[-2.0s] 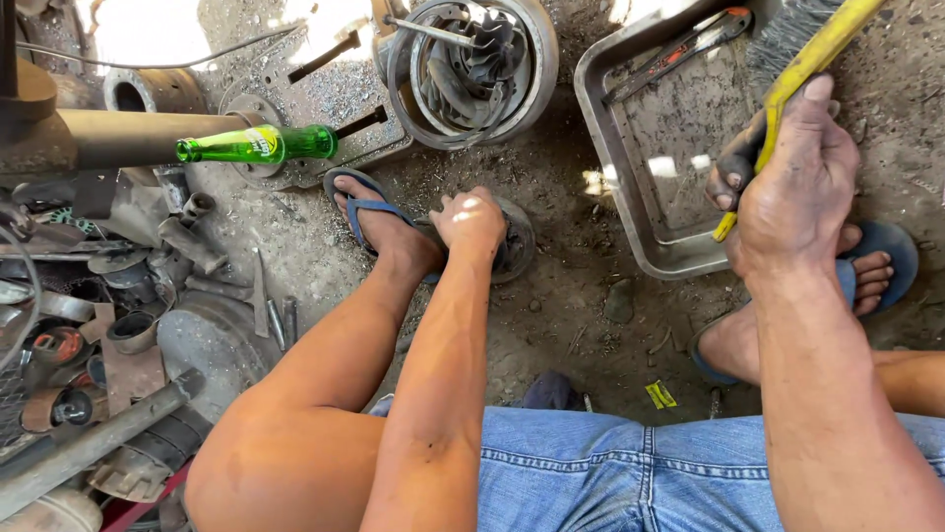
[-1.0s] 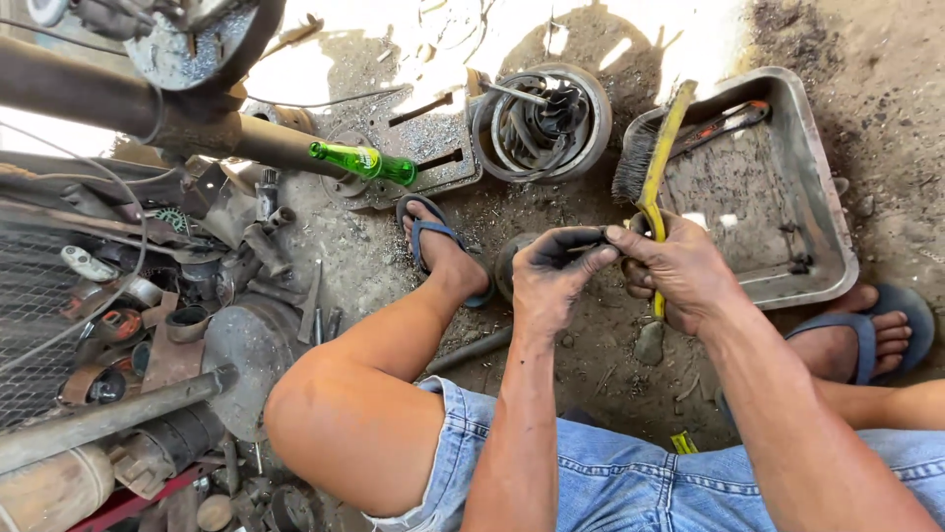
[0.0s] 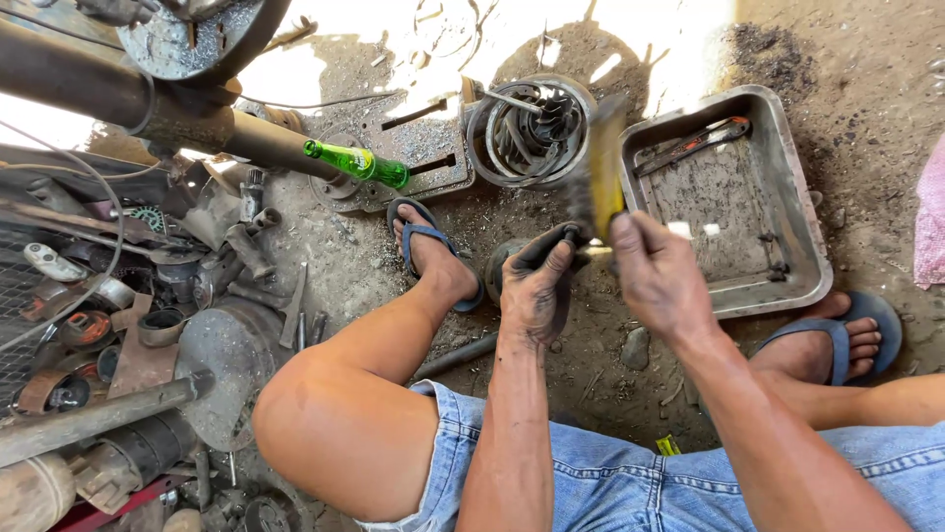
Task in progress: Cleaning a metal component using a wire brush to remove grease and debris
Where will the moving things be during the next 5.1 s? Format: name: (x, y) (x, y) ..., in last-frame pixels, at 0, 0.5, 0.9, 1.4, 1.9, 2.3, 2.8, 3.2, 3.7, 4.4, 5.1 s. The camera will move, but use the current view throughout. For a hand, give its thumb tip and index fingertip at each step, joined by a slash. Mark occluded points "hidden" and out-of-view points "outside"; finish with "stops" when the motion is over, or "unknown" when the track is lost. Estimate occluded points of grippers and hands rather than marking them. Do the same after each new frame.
yellow wire brush: (604, 185) (586, 225) (594, 223) (591, 229) (610, 192) (596, 219) (617, 219) (590, 224) (619, 189) (614, 187) (657, 189)
small dark metal bolt: (576, 236) (560, 242) (567, 240) (554, 217) (571, 235) (557, 222) (575, 237) (556, 220) (571, 225) (569, 222) (592, 242)
left hand: (571, 241)/(567, 227) (566, 234)/(564, 226) (585, 220)/(584, 220) (561, 221)/(569, 220) (564, 232)/(562, 226) (556, 220)/(560, 215) (577, 236)/(580, 230) (563, 225)/(566, 220) (571, 223)/(573, 220) (573, 221)/(572, 215) (585, 236)/(590, 229)
right hand: (626, 220)/(608, 258) (597, 248)/(598, 268) (605, 248)/(599, 270) (605, 263)/(603, 281) (621, 226)/(608, 259) (609, 252)/(598, 279) (617, 244)/(592, 274) (602, 264)/(597, 285) (619, 239)/(604, 273) (616, 237)/(598, 265) (602, 225)/(625, 237)

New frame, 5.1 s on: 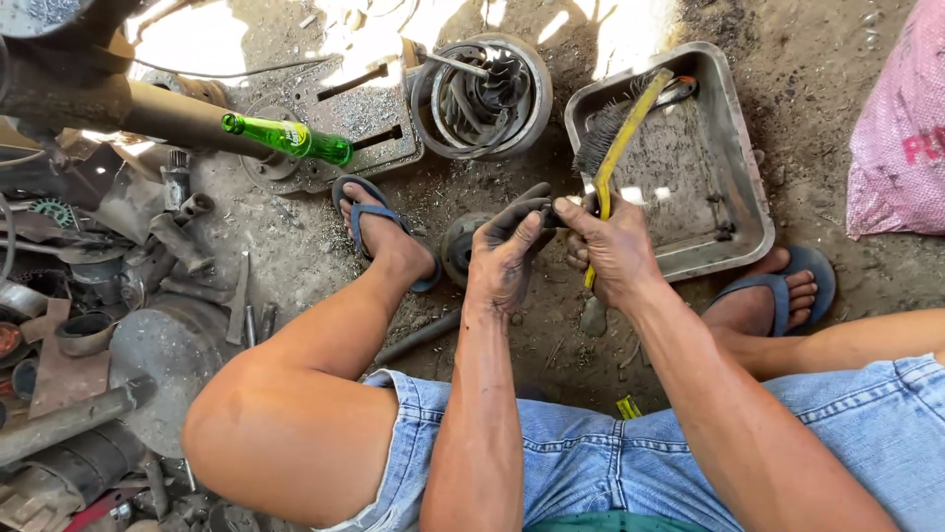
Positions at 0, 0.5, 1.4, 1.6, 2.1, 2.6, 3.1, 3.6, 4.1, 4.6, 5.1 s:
yellow wire brush: (611, 157) (613, 158) (553, 171) (541, 165) (543, 185) (544, 191) (560, 161) (542, 182) (541, 228) (557, 189) (552, 158)
small dark metal bolt: (548, 216) (556, 211) (515, 204) (517, 202) (516, 205) (515, 197) (520, 197) (519, 204) (510, 198) (518, 198) (520, 195)
left hand: (541, 210)/(545, 202) (553, 212)/(550, 199) (513, 207)/(508, 197) (514, 204)/(506, 195) (515, 204)/(504, 193) (516, 203)/(507, 194) (522, 202)/(510, 193) (522, 203)/(512, 191) (514, 196)/(507, 183) (515, 197)/(510, 190) (521, 198)/(510, 186)
right hand: (557, 197)/(581, 209) (560, 195)/(582, 205) (573, 193)/(552, 225) (565, 200)/(547, 234) (561, 219)/(542, 248) (567, 225)/(548, 254) (570, 208)/(552, 229) (559, 215)/(551, 237) (563, 239)/(552, 258) (570, 224)/(558, 249) (570, 204)/(555, 235)

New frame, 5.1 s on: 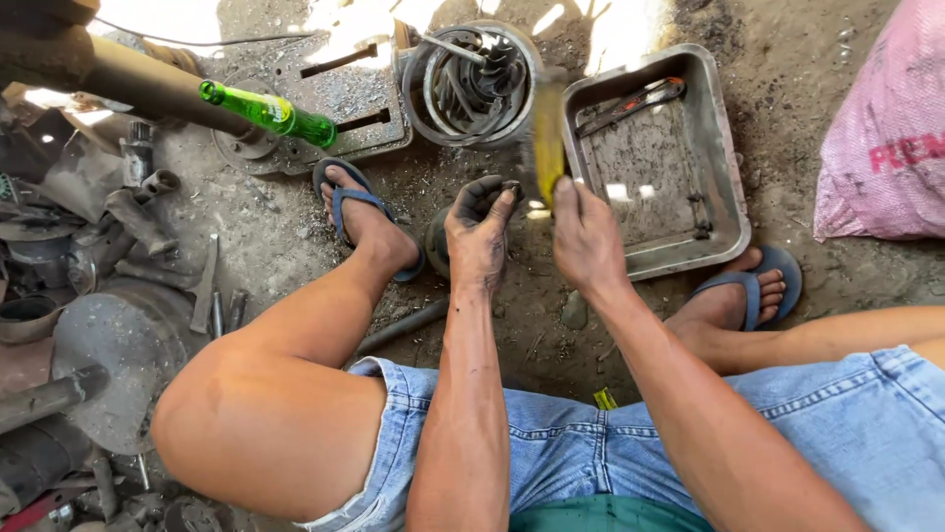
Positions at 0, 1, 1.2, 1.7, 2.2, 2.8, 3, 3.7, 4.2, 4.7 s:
yellow wire brush: (548, 151) (528, 219) (619, 158) (784, 125) (777, 124) (739, 128) (734, 128) (717, 134) (695, 132) (619, 137)
small dark metal bolt: (512, 188) (501, 193) (506, 204) (631, 235) hidden hidden hidden hidden hidden (667, 249)
left hand: (514, 190)/(502, 178) (499, 189)/(498, 184) (504, 196)/(504, 199) (626, 218)/(615, 223) (480, 209)/(472, 213) (470, 219)/(463, 212) (477, 229)/(472, 216) (442, 206)/(441, 201) (380, 186)/(371, 196) (498, 191)/(494, 191)
right hand: (565, 198)/(546, 229) (546, 234)/(535, 250) (627, 190)/(594, 209) (785, 149)/(733, 175) (780, 144)/(731, 173) (745, 148)/(702, 172) (737, 150)/(698, 167) (721, 153)/(686, 174) (691, 161)/(661, 191) (629, 171)/(610, 212)

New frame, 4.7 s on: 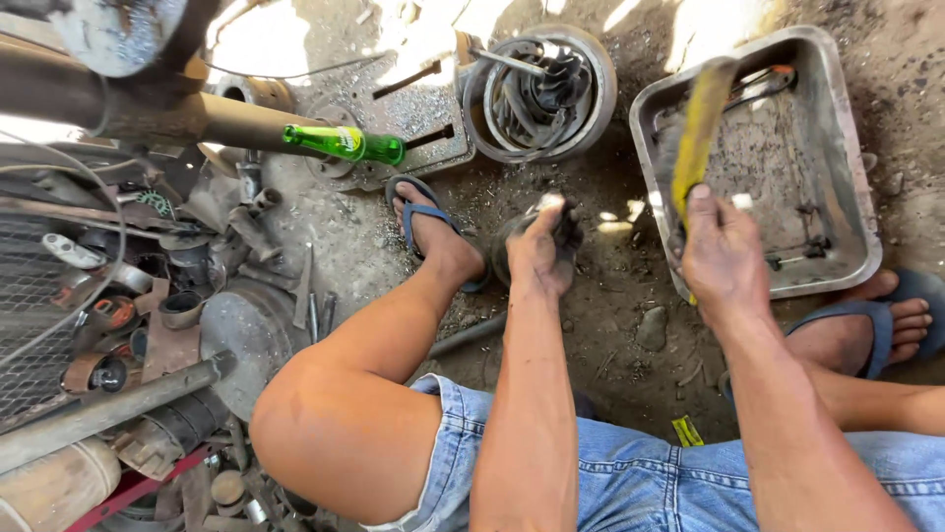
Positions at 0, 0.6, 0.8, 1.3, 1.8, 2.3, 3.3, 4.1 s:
yellow wire brush: (694, 151) (653, 162) (600, 208) (596, 215) (640, 183) (632, 187) (610, 184) (604, 214)
small dark metal bolt: (563, 211) (579, 220) (577, 227) (555, 209) (580, 214) (565, 208) stops
left hand: (561, 204)/(558, 202) (572, 222)/(584, 211) (589, 214)/(585, 208) (566, 196)/(571, 198) (574, 210)/(574, 202) (563, 212)/(562, 199) stops
right hand: (705, 189)/(682, 234) (657, 212)/(628, 248) (611, 246)/(606, 265) (619, 256)/(611, 272) (641, 233)/(619, 263) (647, 232)/(622, 262) (632, 231)/(610, 248) (621, 248)/(602, 272)

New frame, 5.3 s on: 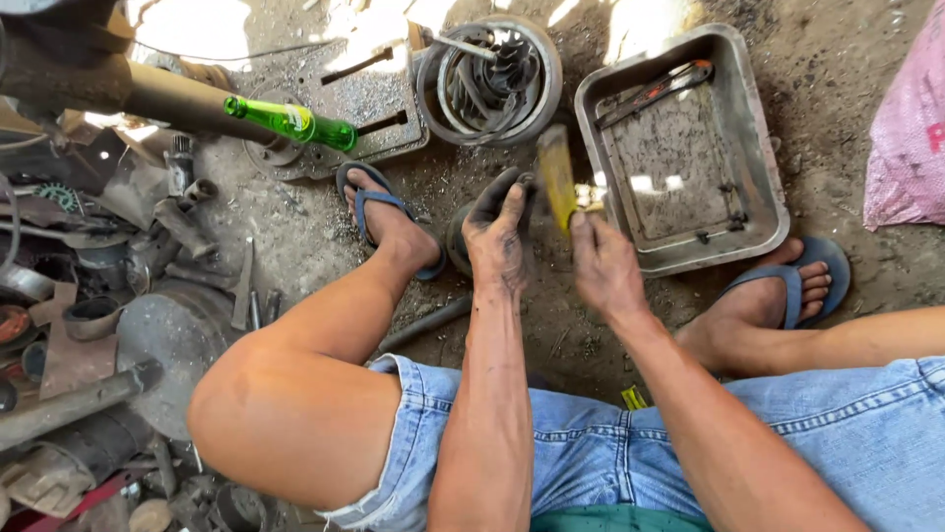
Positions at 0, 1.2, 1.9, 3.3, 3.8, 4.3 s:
yellow wire brush: (560, 185) (596, 206) (605, 185) (579, 155) (575, 152) (546, 162)
small dark metal bolt: (526, 182) (721, 215) stops
left hand: (524, 188)/(516, 177) (569, 145)/(558, 147) (485, 209)/(479, 219) (511, 186)/(518, 185) (528, 191)/(528, 178) (535, 184)/(534, 173)
right hand: (579, 220)/(567, 253) (600, 225)/(580, 250) (611, 203)/(591, 242) (597, 192)/(579, 235) (592, 189)/(578, 236) (576, 194)/(571, 226)

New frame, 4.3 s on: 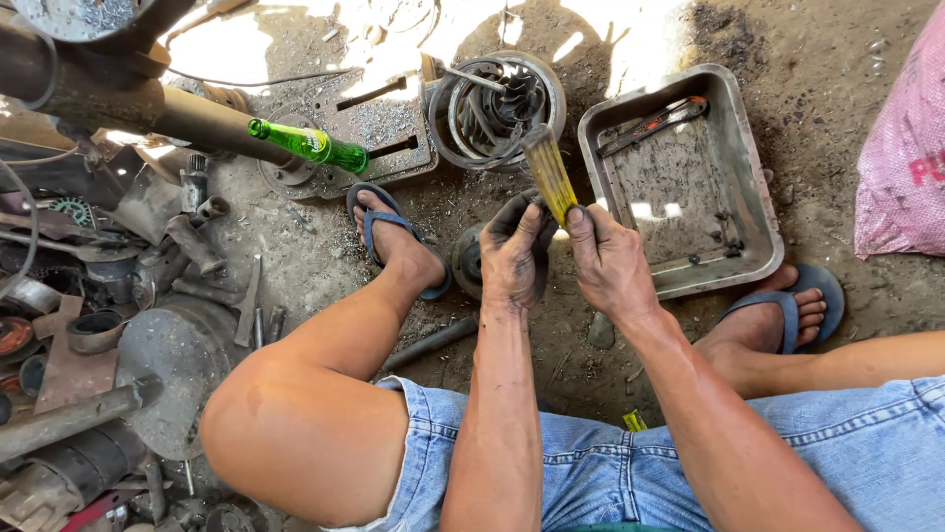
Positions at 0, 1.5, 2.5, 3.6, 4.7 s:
yellow wire brush: (552, 180) (562, 201) (588, 172) (571, 174) (571, 180)
small dark metal bolt: (540, 205) (534, 206) (533, 200) (527, 206) (516, 203)
left hand: (540, 201)/(540, 192) (528, 204)/(535, 194) (529, 201)/(527, 189) (524, 204)/(521, 192) (512, 200)/(511, 195)
right hand: (581, 211)/(575, 242) (573, 231)/(563, 253) (596, 219)/(573, 255) (583, 213)/(565, 249) (577, 220)/(567, 257)

